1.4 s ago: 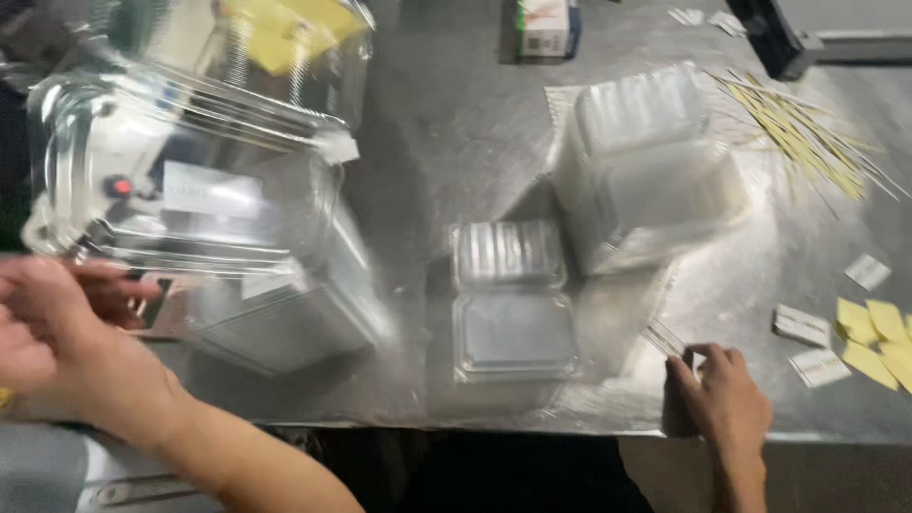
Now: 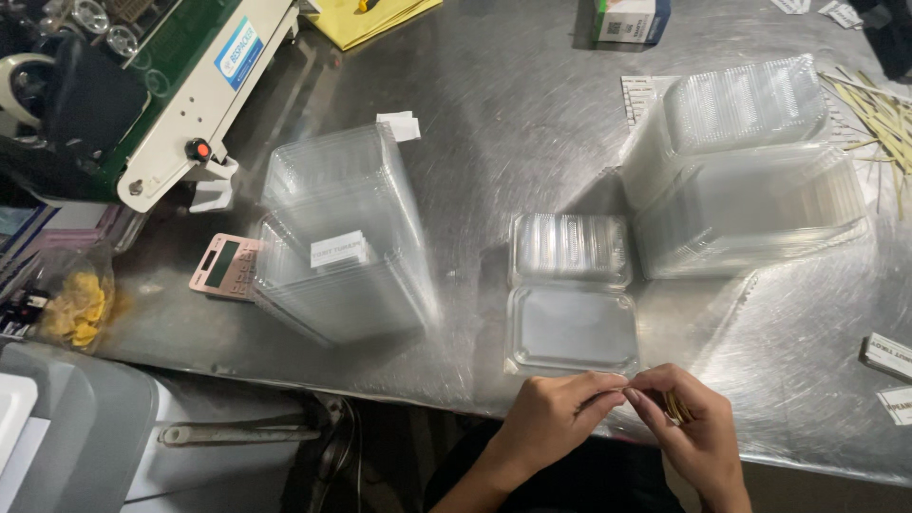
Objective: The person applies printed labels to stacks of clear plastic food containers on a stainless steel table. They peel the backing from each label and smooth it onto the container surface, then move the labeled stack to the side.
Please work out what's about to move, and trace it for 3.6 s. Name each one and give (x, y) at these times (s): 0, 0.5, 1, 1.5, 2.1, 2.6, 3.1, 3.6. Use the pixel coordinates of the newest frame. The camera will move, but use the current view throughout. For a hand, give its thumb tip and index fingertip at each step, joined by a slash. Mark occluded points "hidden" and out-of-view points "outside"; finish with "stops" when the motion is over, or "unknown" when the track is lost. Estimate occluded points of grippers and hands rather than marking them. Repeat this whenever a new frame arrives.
white Peanut Twist label: (627, 389) (627, 401) (620, 392) (615, 401) (618, 420) (609, 428) (607, 382) (598, 303)
yellow label backing paper: (677, 408) (674, 416) (642, 406) (644, 406) (653, 410) (683, 398) (651, 393) (671, 315)
left hand: (624, 400)/(621, 381) (626, 409)/(623, 396) (611, 398)/(610, 386) (612, 405)/(610, 394) (615, 414)/(622, 412) (597, 408)/(595, 402) (603, 391)/(603, 366) (579, 304)/(565, 311)
right hand: (633, 399)/(628, 391) (633, 416)/(631, 408) (622, 400)/(623, 386) (624, 407)/(622, 397) (629, 420)/(626, 421) (692, 384)/(689, 377) (618, 390)/(614, 385) (626, 300)/(628, 304)

